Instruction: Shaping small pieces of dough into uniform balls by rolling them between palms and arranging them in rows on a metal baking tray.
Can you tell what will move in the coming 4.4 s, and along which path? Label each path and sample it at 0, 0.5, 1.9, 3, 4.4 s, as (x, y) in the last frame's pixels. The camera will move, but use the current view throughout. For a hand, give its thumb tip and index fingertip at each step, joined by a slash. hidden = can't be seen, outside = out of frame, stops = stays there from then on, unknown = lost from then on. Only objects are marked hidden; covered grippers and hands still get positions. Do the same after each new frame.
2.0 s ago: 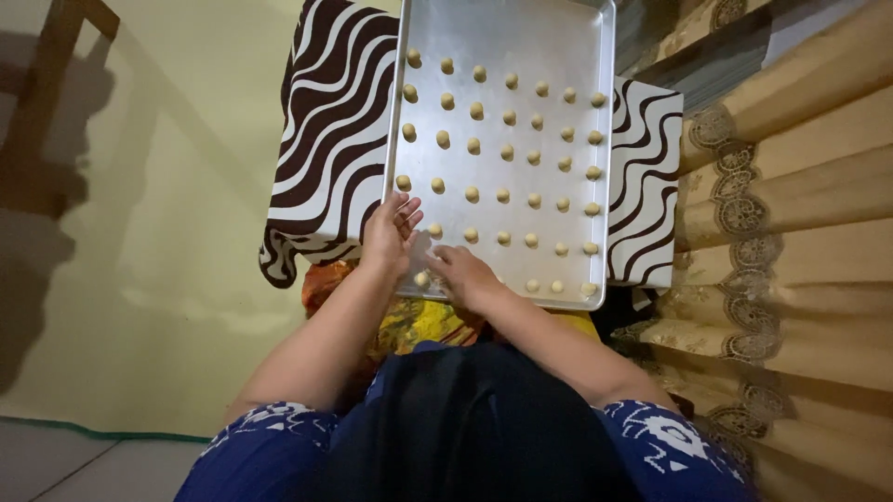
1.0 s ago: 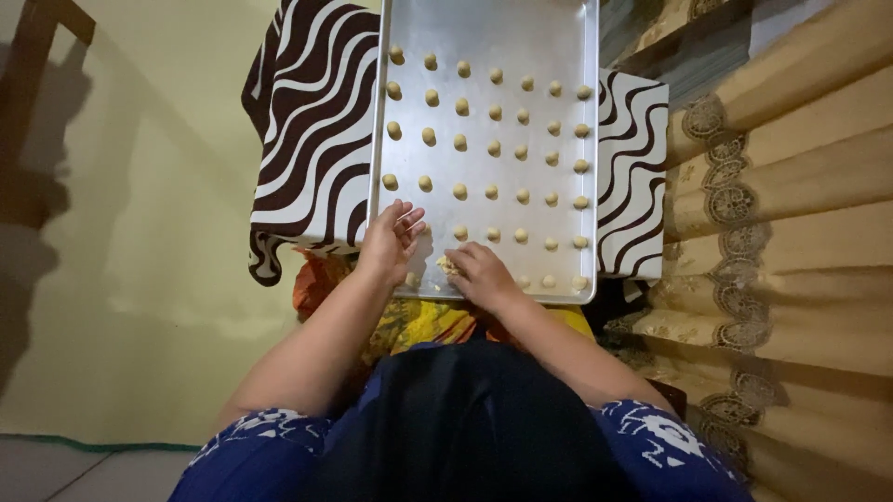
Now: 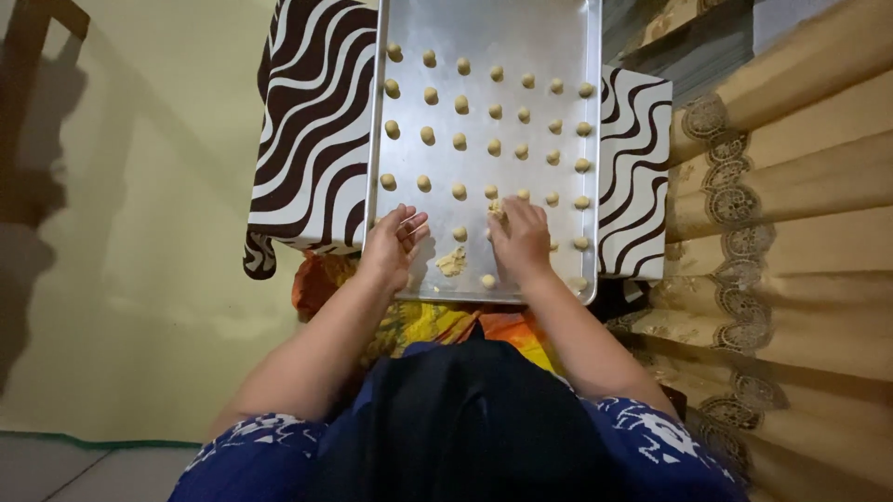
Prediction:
small dough ball: (451, 261) (448, 263) (450, 262) (422, 266) hidden
left hand: (401, 207)/(413, 210) (401, 207)/(412, 210) (406, 209)/(418, 212) (405, 217)/(448, 229) (385, 276)/(426, 223)
right hand: (487, 222)/(498, 208) (445, 275)/(450, 264) (456, 265)/(454, 262) (433, 272)/(415, 269) (405, 290)/(434, 213)

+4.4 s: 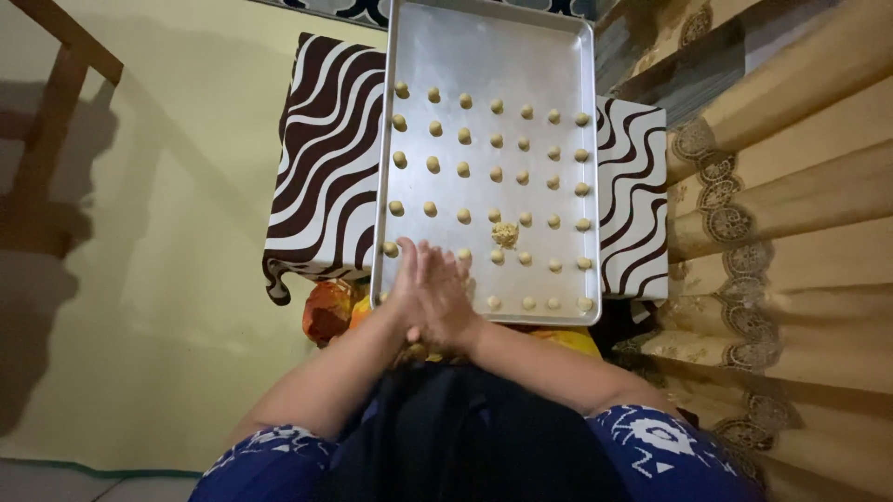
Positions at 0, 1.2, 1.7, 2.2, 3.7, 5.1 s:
left hand: (394, 290)/(433, 240) (451, 304)/(430, 236) (402, 299)/(427, 248) (407, 282)/(432, 254) (395, 224)/(470, 234) (387, 217)/(440, 218)
right hand: (413, 305)/(440, 231) (424, 299)/(452, 225) (407, 327)/(427, 248) (421, 316)/(444, 240) (423, 286)/(461, 218) (467, 288)/(469, 281)

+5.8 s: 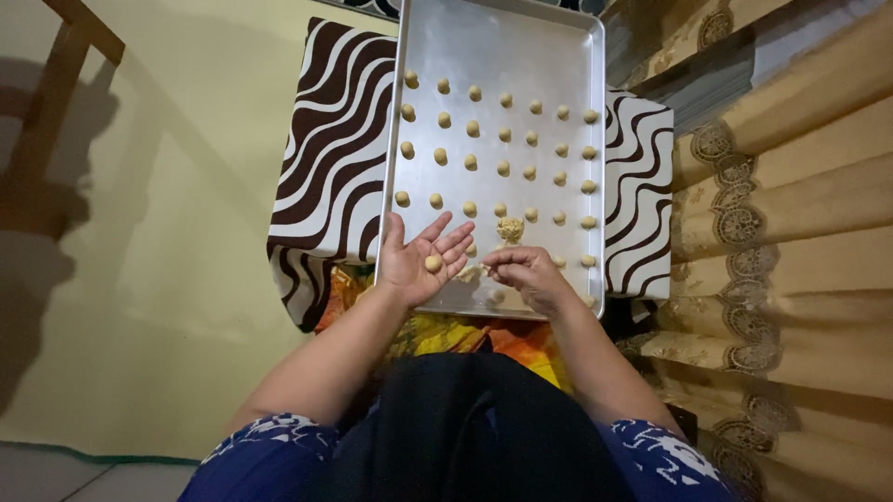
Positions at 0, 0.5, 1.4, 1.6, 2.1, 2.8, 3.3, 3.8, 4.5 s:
left hand: (384, 213)/(450, 214) (418, 221)/(457, 229) (396, 224)/(453, 228) (397, 223)/(460, 230) (430, 241)/(466, 246) (412, 225)/(475, 250) (401, 235)/(475, 246) (425, 251)/(471, 249) (400, 221)/(466, 231)
right hand: (492, 270)/(486, 259) (451, 269)/(429, 265) (413, 297)/(414, 224) (421, 275)/(449, 214) (427, 277)/(468, 210) (426, 293)/(455, 223) (430, 279)/(465, 216) (431, 285)/(469, 214) (416, 326)/(445, 238)

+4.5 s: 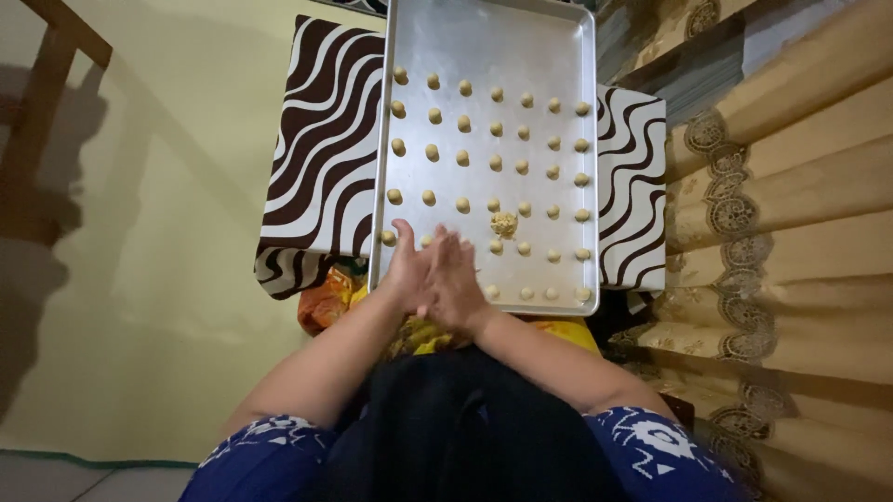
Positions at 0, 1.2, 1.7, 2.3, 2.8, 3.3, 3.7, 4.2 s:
small dough ball: hidden hidden (434, 273) (410, 252) (413, 254) (430, 265) hidden hidden
small scrap of dough: hidden hidden hidden (458, 272) (476, 261) (494, 218) hidden hidden
left hand: (392, 218)/(458, 227) (400, 296)/(430, 239) (390, 218)/(454, 224) (380, 205)/(422, 205) (381, 206)/(426, 206) (384, 211)/(448, 216) (391, 210)/(450, 222) (397, 220)/(460, 233)
right hand: (410, 323)/(437, 234) (405, 315)/(428, 239) (451, 268)/(446, 209) (450, 282)/(461, 260) (473, 262)/(472, 256) (485, 223)/(493, 201) (396, 324)/(403, 248) (410, 314)/(439, 233)

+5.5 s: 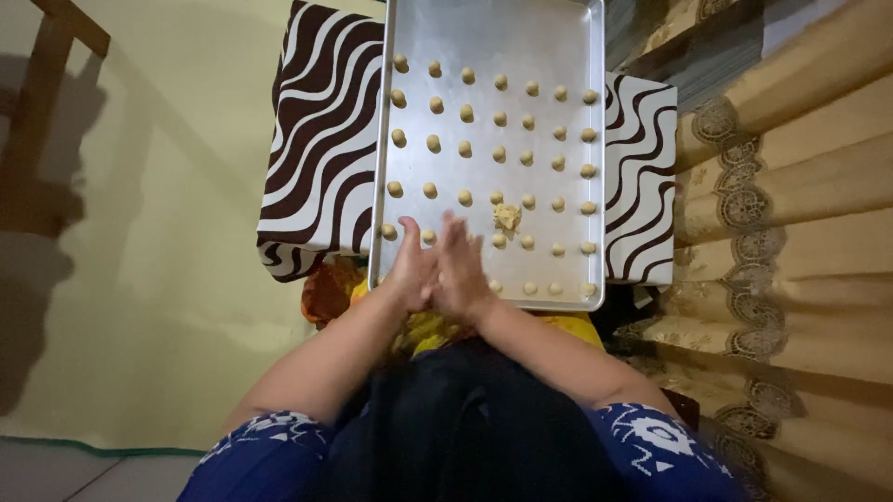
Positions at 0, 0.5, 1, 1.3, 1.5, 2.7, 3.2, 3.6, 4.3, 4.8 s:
left hand: (402, 212)/(467, 236) (405, 213)/(483, 237) (415, 222)/(480, 247) (393, 215)/(459, 234) (389, 217)/(450, 229) (345, 190)/(370, 191) (350, 189)/(367, 190) (351, 188)/(367, 188) (358, 192)/(373, 192) (369, 195)/(384, 196)
right hand: (419, 301)/(446, 223) (426, 282)/(465, 207) (427, 274)/(470, 205) (427, 290)/(426, 246) (454, 285)/(428, 267) (467, 266)/(467, 256) (457, 248)/(459, 232) (419, 296)/(418, 288) (485, 258)/(477, 254) (458, 294)/(453, 286)

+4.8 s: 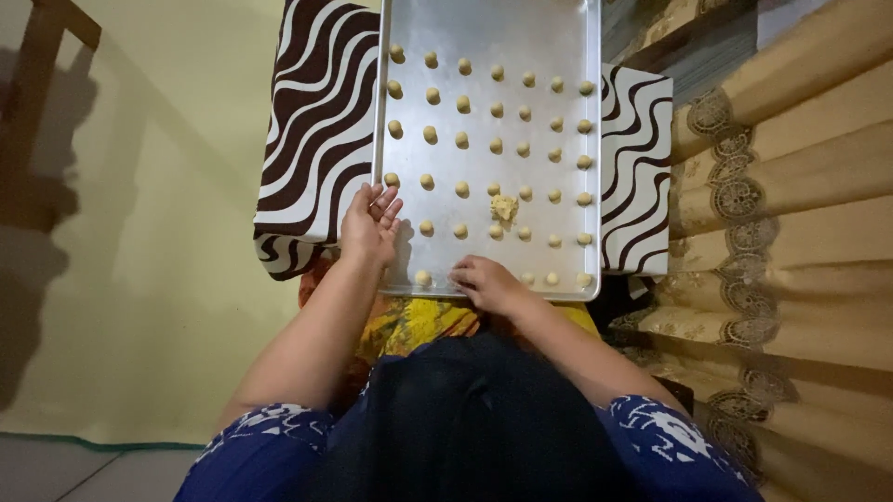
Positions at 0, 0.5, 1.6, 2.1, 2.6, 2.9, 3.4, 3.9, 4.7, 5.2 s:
crumbly lump of dough: (504, 208) (504, 208) (504, 208) (503, 207) (506, 209) (506, 209) (502, 207) (529, 131) (507, 91) (504, 92)
left hand: (364, 186)/(379, 188) (420, 253)/(415, 233) (427, 277)/(423, 261) (382, 240)/(366, 229) (384, 240)/(368, 236) (388, 241)/(372, 238) (380, 243)/(367, 231) (399, 225)/(396, 206) (387, 212)/(380, 197) (380, 223)/(366, 211)
right hand: (454, 286)/(449, 277) (497, 282)/(493, 269) (494, 258)/(492, 252) (483, 216)/(511, 206) (505, 221)/(527, 202) (539, 237)/(553, 223) (496, 213)/(506, 203) (515, 137)/(528, 124) (512, 111)/(525, 93) (510, 224)/(509, 218)

